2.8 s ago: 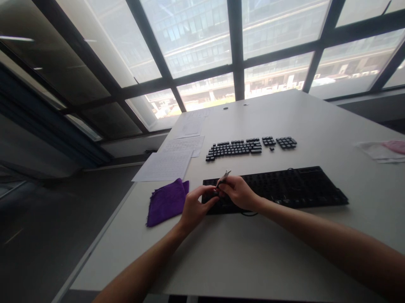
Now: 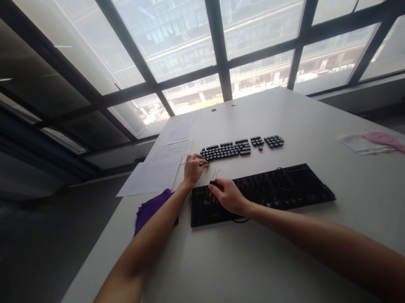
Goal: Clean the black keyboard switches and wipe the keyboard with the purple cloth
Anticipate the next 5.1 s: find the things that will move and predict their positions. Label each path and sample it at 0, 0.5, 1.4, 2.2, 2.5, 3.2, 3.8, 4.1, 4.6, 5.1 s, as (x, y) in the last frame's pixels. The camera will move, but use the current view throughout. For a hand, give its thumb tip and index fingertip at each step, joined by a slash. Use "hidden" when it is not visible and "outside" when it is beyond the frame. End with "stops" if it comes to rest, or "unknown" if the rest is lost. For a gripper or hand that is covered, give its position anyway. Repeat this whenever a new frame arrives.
wire keycap puller: (212, 183) (213, 182) (250, 176) (250, 177) (251, 176) (251, 178) (246, 193) (250, 193) (254, 184) (253, 185)
long black spacebar keycap: hidden hidden hidden hidden (225, 199) (204, 176) (209, 177) (208, 176) (220, 162) (223, 162)
left hand: (208, 164)/(207, 163) (206, 164)/(207, 162) (240, 223)/(238, 209) (241, 216)/(241, 208) (234, 203)/(232, 199) (203, 175)/(207, 175) (210, 180)/(211, 178) (209, 179)/(210, 177) (223, 164)/(221, 158) (224, 164)/(223, 159)
right hand: (209, 186)/(212, 194) (209, 186)/(212, 194) (247, 178)/(249, 187) (245, 177)/(249, 186) (246, 176)/(250, 184) (247, 181)/(249, 188) (245, 201)/(246, 206) (248, 203)/(247, 207) (250, 193)/(248, 196) (250, 193)/(250, 196)

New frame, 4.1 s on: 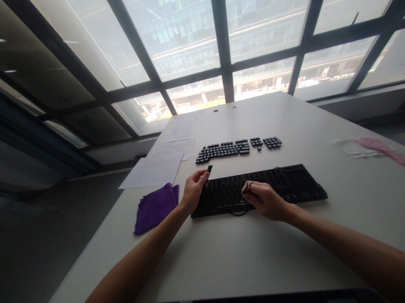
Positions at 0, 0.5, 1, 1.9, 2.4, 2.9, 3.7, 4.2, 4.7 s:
wire keycap puller: (247, 188) (251, 180) (250, 181) (250, 181) (251, 179) (259, 168) (250, 182) (251, 182) (248, 193)
long black spacebar keycap: (208, 172) (220, 160) (223, 160) (222, 158) stops
left hand: (209, 174)/(210, 173) (222, 161)/(221, 156) (224, 162)/(223, 157) (218, 160)/(220, 158) (218, 160)/(220, 157) (227, 179)/(232, 178) (241, 194)/(248, 194) stops
right hand: (244, 196)/(244, 200) (247, 187)/(245, 190) (247, 188)/(247, 191) (247, 188)/(248, 193) (248, 186)/(248, 190) (255, 172)/(255, 178) (248, 190)/(252, 196) (249, 190)/(252, 196) (250, 200)/(250, 205)

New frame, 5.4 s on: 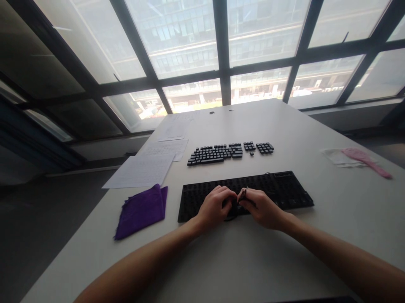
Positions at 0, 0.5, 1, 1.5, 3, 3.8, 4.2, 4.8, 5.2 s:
wire keycap puller: (242, 194) (244, 190) (244, 188) (247, 188) (248, 189) (250, 180) (253, 180) (256, 176) (258, 174)
small black keycap: hidden hidden hidden (239, 199) (240, 196) (228, 184) (225, 179) (227, 167) (227, 160)
left hand: (231, 200)/(237, 200) (243, 214)/(239, 207) (243, 212)/(241, 205) (241, 209)/(242, 195) (240, 208)/(238, 192) (229, 190)/(230, 183) (227, 181)/(226, 178) (227, 167)/(229, 169) (229, 161)/(230, 161)
right hand: (240, 200)/(240, 206) (241, 198)/(240, 202) (242, 193)/(242, 198) (243, 195)/(242, 201) (244, 192)/(243, 199) (246, 185)/(246, 189) (247, 184)/(247, 189) (252, 179)/(252, 185) (255, 175)/(254, 182)

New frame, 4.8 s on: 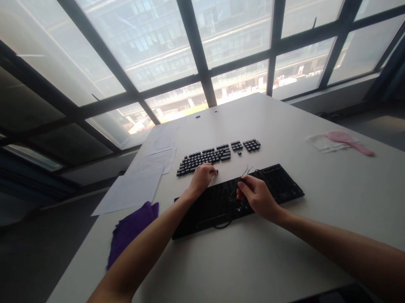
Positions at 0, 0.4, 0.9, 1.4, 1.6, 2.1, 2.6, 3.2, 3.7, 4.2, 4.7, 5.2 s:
wire keycap puller: (241, 178) (243, 177) (244, 176) (239, 182) (235, 190) (239, 207) (246, 189) (246, 187) (246, 186) (247, 184) (251, 179) (250, 180)
small black keycap: (216, 172) (216, 165) stops
left hand: (217, 172)/(218, 174) (217, 165)/(219, 165) (216, 164)/(217, 163) (226, 188)/(231, 188) (233, 204)/(239, 204) (232, 213)/(240, 212) (243, 213)/(242, 208) (242, 212)/(241, 198) (240, 210)/(240, 196) (240, 209)/(243, 206) (238, 209)/(241, 206) (240, 206)/(242, 204)
right hand: (238, 182)/(239, 188) (239, 178)/(241, 185) (240, 177)/(241, 184) (238, 191)/(241, 197) (235, 199)/(238, 204) (239, 210)/(237, 216) (242, 198)/(242, 199) (242, 197)/(243, 200) (242, 195)/(244, 198) (241, 190)/(245, 192) (242, 190)/(244, 190) (240, 194)/(242, 187)

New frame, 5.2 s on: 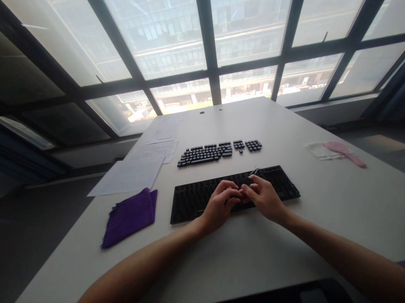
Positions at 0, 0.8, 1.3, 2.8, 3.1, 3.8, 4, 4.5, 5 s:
wire keycap puller: (251, 176) (252, 177) (254, 175) (255, 173) (256, 172) (244, 188) (244, 196) (248, 183) (255, 174)
small black keycap: (240, 192) (219, 173) (222, 158) (229, 156) (230, 156) (222, 157) stops
left hand: (239, 199)/(241, 197) (220, 172)/(221, 170) (223, 160)/(224, 159) (230, 158)/(229, 163) (229, 157)/(230, 161) (237, 192)/(242, 195) (237, 201)/(243, 200) (248, 207)/(243, 201) (243, 197)/(246, 194)
right hand: (241, 188)/(242, 183) (247, 179)/(248, 184) (249, 178)/(250, 183) (250, 178)/(252, 182) (251, 177)/(252, 181) (244, 196)/(245, 201) (245, 200)/(242, 205) (246, 193)/(246, 196) (250, 179)/(252, 183)

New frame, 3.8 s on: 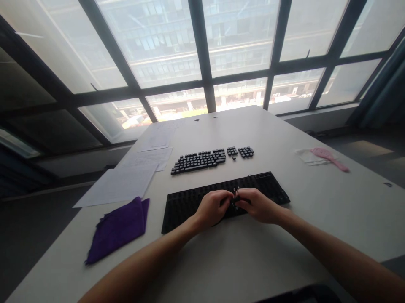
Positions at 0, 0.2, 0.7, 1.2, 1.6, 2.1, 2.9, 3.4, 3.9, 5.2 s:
wire keycap puller: (236, 195) (236, 202) (240, 190) (247, 181) (247, 180) (246, 181) (247, 182) (242, 189) (237, 196) (244, 189)
left hand: (230, 199)/(235, 202) (230, 208)/(236, 207) (241, 214)/(236, 208) (236, 204)/(238, 201) (242, 215)/(242, 208) (242, 213)/(242, 208) (243, 213)/(243, 208) (232, 195)/(234, 203) (233, 195)/(233, 205) (234, 205)/(241, 193)
right hand: (236, 203)/(237, 208) (238, 207)/(234, 212) (239, 199)/(239, 203) (242, 186)/(244, 190) (243, 181)/(245, 187) (242, 183)/(244, 188) (242, 183)/(244, 188) (240, 200)/(239, 202) (237, 204)/(238, 208) (239, 195)/(236, 197)

